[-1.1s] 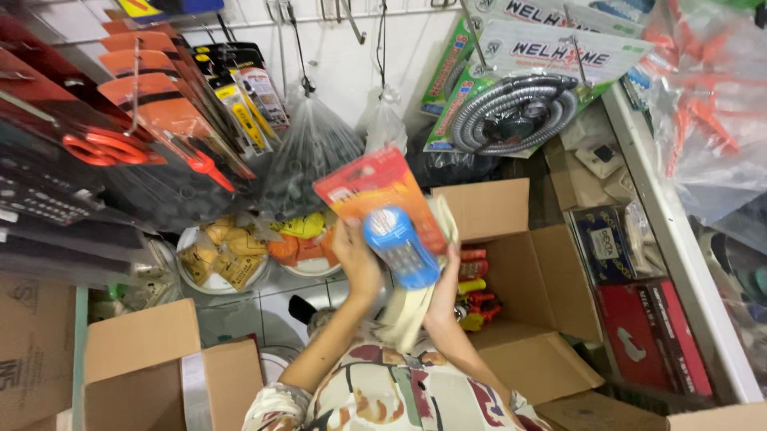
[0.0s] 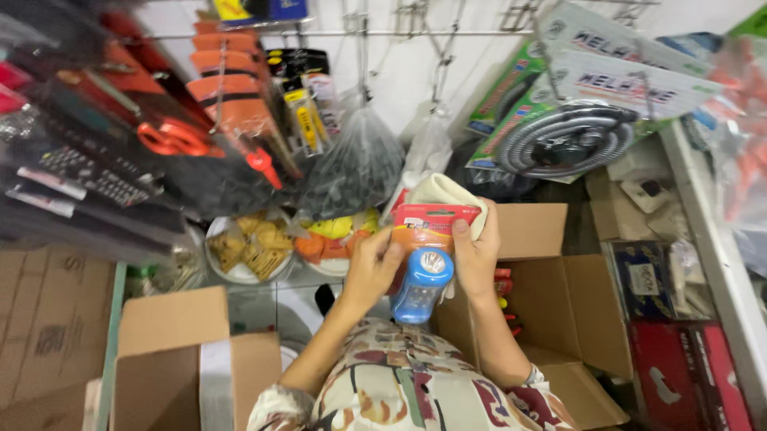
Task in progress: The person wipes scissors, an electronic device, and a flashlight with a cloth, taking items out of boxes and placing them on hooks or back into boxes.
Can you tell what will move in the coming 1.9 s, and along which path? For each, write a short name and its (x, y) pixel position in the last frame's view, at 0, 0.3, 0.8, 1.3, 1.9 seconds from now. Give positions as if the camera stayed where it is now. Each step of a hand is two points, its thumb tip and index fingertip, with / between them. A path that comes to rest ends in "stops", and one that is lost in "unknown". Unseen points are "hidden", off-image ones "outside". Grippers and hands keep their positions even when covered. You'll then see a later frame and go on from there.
blue flashlight in red-orange blister pack: (425, 260) (392, 262) (288, 214) outside outside
cream wiping cloth: (448, 195) (398, 192) (370, 124) outside outside
left hand: (407, 241)/(410, 234) (379, 223)/(373, 223) (235, 188)/(234, 172) unknown
right hand: (459, 218)/(465, 202) (421, 213)/(421, 207) (396, 132)/(390, 103) outside unknown

